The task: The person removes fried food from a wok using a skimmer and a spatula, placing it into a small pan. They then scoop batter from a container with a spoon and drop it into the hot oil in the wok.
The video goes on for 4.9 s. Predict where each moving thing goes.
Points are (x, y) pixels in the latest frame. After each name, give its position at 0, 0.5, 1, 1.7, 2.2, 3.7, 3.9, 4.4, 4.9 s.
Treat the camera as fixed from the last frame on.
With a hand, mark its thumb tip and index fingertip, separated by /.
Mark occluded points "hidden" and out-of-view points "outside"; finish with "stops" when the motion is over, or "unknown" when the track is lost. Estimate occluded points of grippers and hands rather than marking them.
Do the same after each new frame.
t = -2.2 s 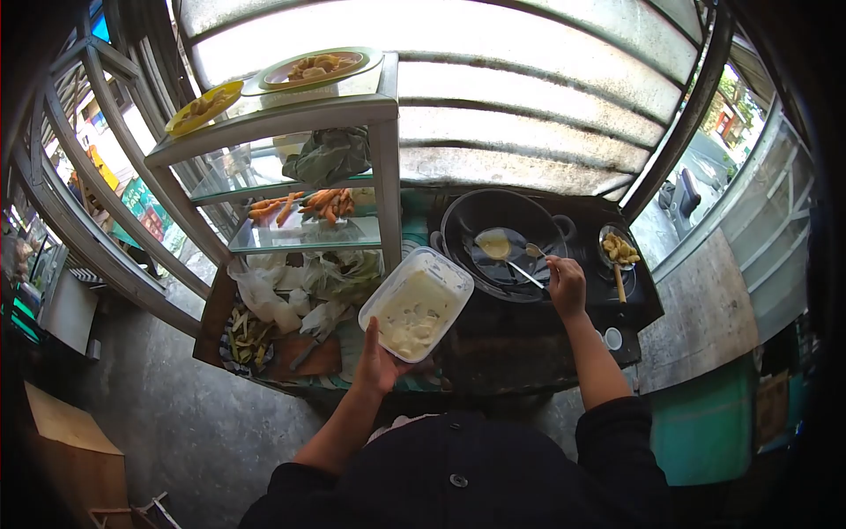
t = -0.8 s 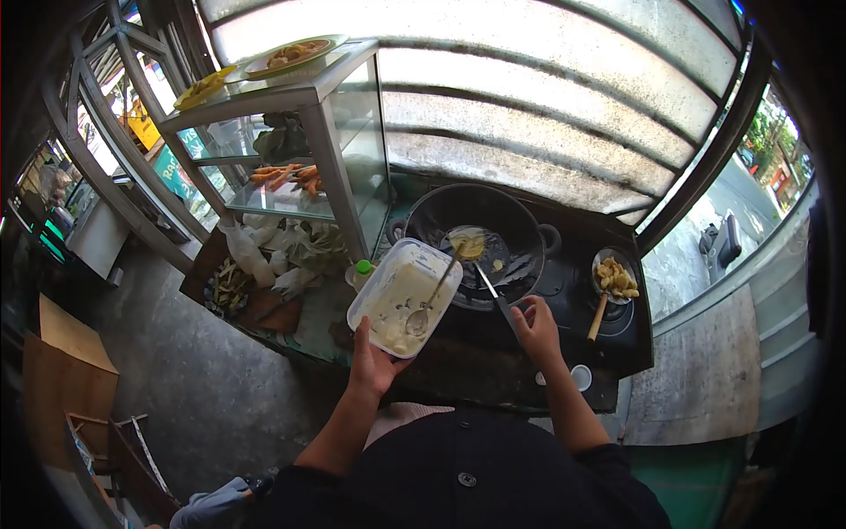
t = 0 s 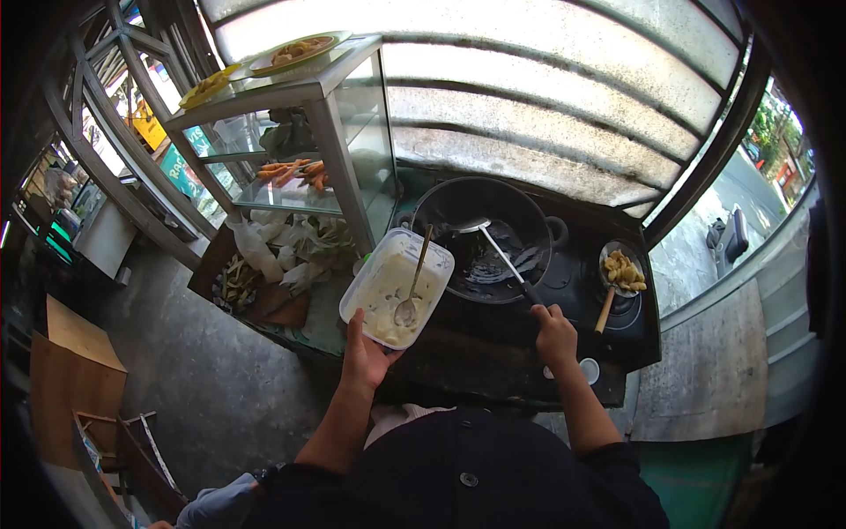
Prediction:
white plastic batter container: (398, 288) (419, 268) (437, 281) (447, 277) (459, 281) (453, 273) (445, 272) (443, 276) (451, 276)
long metal spoon: (415, 278) (415, 278) (465, 304) (446, 317) (470, 328) (493, 331) (478, 344) (483, 337) (499, 324)
black-handled metal spatula: (509, 264) (510, 274) hidden hidden hidden (510, 288) stops
left hand: (357, 311)/(375, 303) (369, 295)/(387, 276) (373, 311)/(392, 283) (397, 311)/(396, 282) (379, 295)/(420, 277) (387, 299)/(407, 276) (382, 297)/(411, 278) (386, 303)/(391, 273) (392, 297)/(402, 272)
right hand: (547, 324)/(537, 312) (530, 316)/(533, 296) (525, 257)/(517, 259) (519, 279)/(501, 295) (514, 305)/(518, 296) (558, 295)/(540, 304) (518, 336)/(522, 327) (519, 353)/(524, 338) (528, 341)/(534, 324)

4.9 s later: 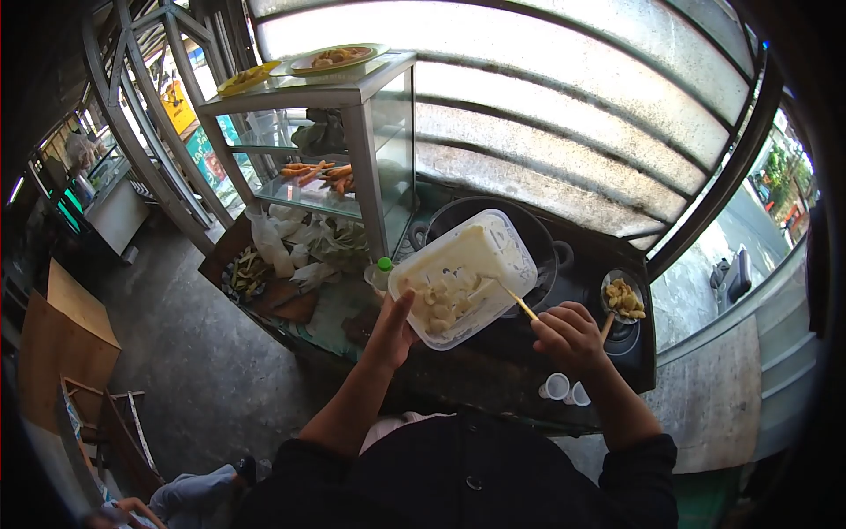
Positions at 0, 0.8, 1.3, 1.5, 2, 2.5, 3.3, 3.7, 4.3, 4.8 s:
white plastic batter container: (463, 279) (472, 296) (413, 278) (396, 278) (403, 276) (462, 277) (416, 267) (401, 266) (405, 270) (428, 275)
long metal spoon: (512, 296) (494, 311) (538, 262) (514, 279) (520, 252) (480, 287) (513, 253) (501, 276) (503, 233) (460, 285)
left hand: (408, 291)/(417, 273) (421, 298)/(421, 279) (373, 295)/(394, 287) (356, 296)/(376, 293) (361, 296)/(379, 288) (398, 287)/(419, 272) (377, 287)/(387, 279) (357, 288)/(374, 280) (363, 291)/(375, 283) unknown
right hand: (530, 343)/(537, 326) (537, 292)/(529, 304) (586, 262)/(573, 270) (529, 284)/(528, 285) (564, 257)/(553, 262) (523, 288)/(516, 291) (572, 259)/(555, 266) (511, 279)/(511, 276) (539, 245)/(533, 244) (494, 290)/(494, 292)

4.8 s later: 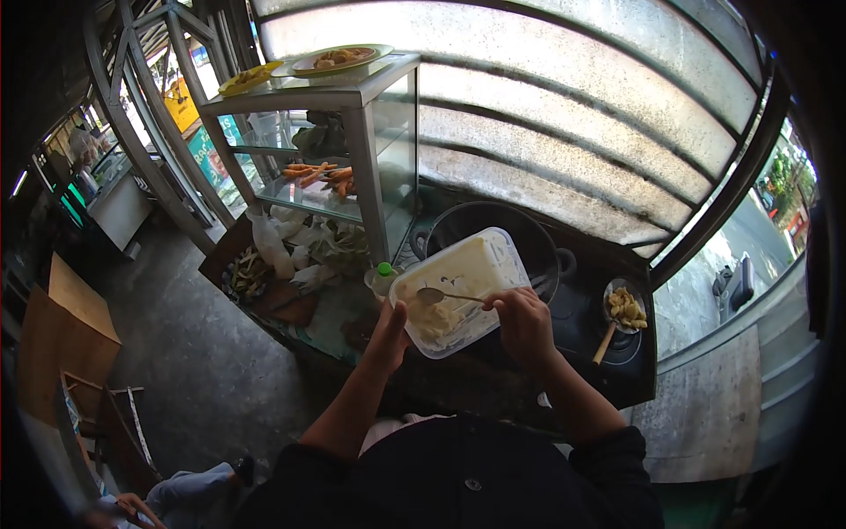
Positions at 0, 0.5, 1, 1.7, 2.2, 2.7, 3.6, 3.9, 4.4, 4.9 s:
white plastic batter container: (428, 284) (454, 291) (457, 299) (460, 304) (412, 282) (416, 277) (424, 267) (397, 271) (330, 265) (318, 253)
long metal spoon: (459, 296) (454, 319) (456, 310) (463, 312) (535, 255) (526, 251) (455, 265) (397, 289) (351, 279) (418, 257)
right hand: (494, 302)/(493, 304) (498, 296)/(492, 312) (516, 292)/(502, 307) (527, 299)/(508, 312) (569, 263)/(560, 268) (543, 256)/(542, 254) (498, 266)/(493, 269) (440, 276)/(434, 289) (409, 279)/(399, 287) (480, 281)/(461, 280)

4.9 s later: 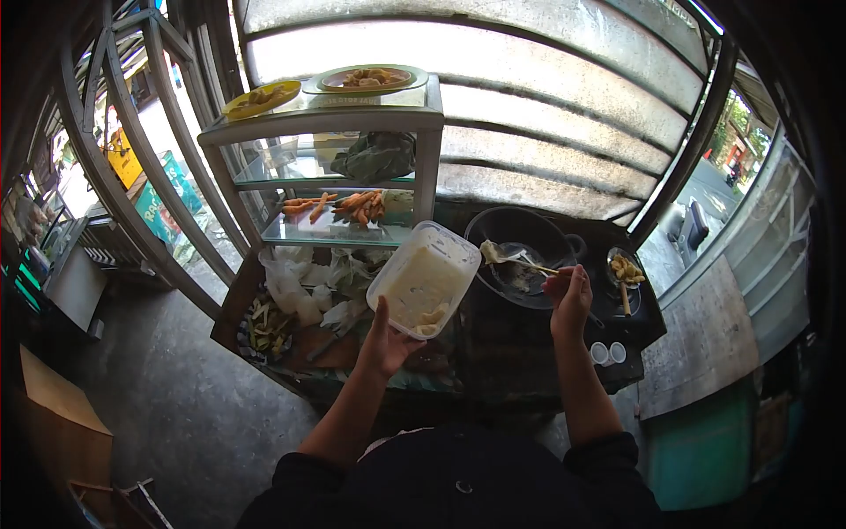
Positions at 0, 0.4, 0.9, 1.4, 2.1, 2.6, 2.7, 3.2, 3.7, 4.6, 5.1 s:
white plastic batter container: (423, 280) (414, 280) (404, 279) (450, 267) (464, 289) (428, 276) (428, 275) (431, 268) (443, 264) (475, 293) (456, 286)
long metal spoon: (521, 262) (527, 269) (527, 253) (485, 274) (479, 323) (553, 279) (558, 276) (557, 279) (574, 254) (483, 313) (494, 300)
right hand: (581, 268)/(565, 271) (542, 273)/(541, 272) (556, 255)/(549, 257) (539, 266)/(527, 270) (534, 282)/(520, 300) (593, 271)/(582, 279) (590, 273)/(581, 281) (572, 274)/(571, 274) (603, 257)/(595, 262) (528, 305)/(516, 313) (558, 291)/(541, 301)

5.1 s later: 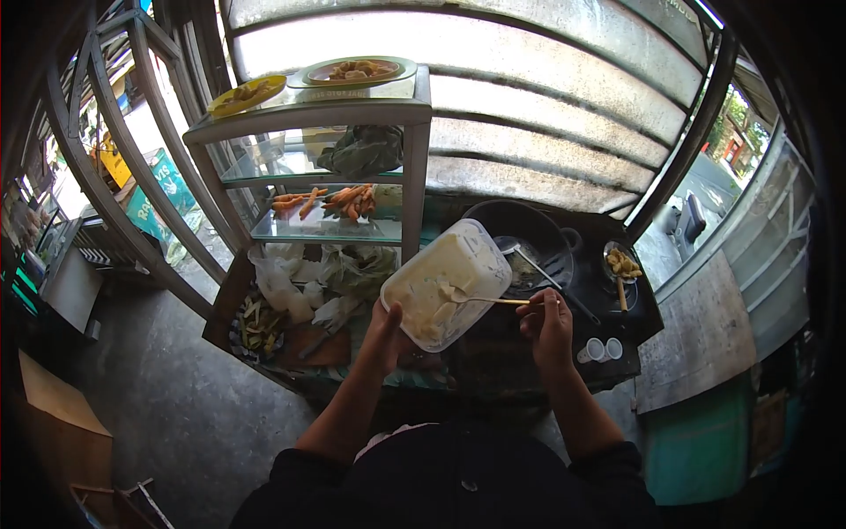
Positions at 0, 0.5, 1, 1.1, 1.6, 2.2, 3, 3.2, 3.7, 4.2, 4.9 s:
white plastic batter container: (446, 284) (457, 274) (450, 262) (448, 260) (432, 256) (457, 255) (430, 292) (430, 296) (444, 295) (454, 296) (456, 307)
long metal spoon: (485, 299) (527, 277) (532, 268) (527, 262) (531, 254) (506, 258) (443, 317) (439, 330) (463, 318) (467, 332) (464, 340)
left hand: (396, 308)/(401, 286) (414, 297)/(433, 294) (413, 286)/(430, 284) (410, 284)/(427, 283) (397, 284)/(413, 280) (414, 276)/(431, 273) (361, 306)/(388, 287) (371, 315)/(383, 293) (389, 317)/(394, 296) (418, 330)/(400, 291) (396, 325)/(402, 297)
right hand: (552, 290)/(534, 300) (587, 274)/(574, 282) (561, 264)/(552, 268) (545, 262)/(541, 267) (544, 253)/(541, 254) (574, 243)/(555, 251) (496, 296)/(483, 306) (491, 298)/(480, 313) (503, 334)/(501, 333) (492, 360)/(499, 359) (507, 329)/(498, 340)

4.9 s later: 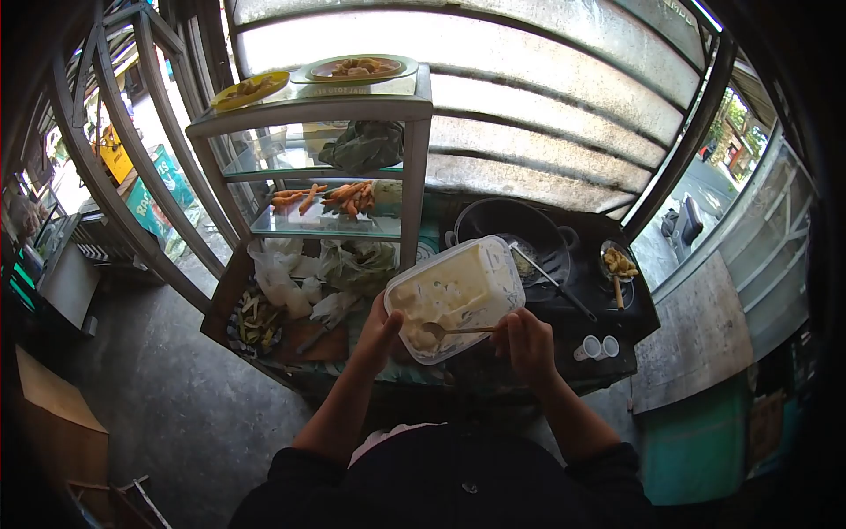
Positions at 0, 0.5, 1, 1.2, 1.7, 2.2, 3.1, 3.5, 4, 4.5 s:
white plastic batter container: (455, 299) (447, 284) (431, 271) (429, 269) (411, 266) (407, 268) (451, 294) (436, 278) (431, 269) (450, 268)
long metal spoon: (463, 331) (482, 310) (524, 255) (521, 266) (524, 258) (510, 229) (437, 310) (434, 331) (524, 271) (561, 259)
left hand: (395, 315)/(401, 289) (397, 306)/(402, 288) (391, 293)/(409, 293) (386, 293)/(407, 289) (369, 293)/(392, 287) (367, 295)/(387, 289) (383, 310)/(399, 283) (389, 304)/(384, 277) (382, 298)/(387, 283) (407, 299)/(406, 288)
right hand: (505, 320)/(497, 331) (552, 289)/(532, 304) (564, 260)/(550, 264) (533, 266)/(531, 267) (540, 256)/(538, 256) (543, 232)/(534, 235) (479, 318)/(476, 313) (470, 345)/(467, 353) (587, 280)/(567, 285) (572, 263)/(572, 266)

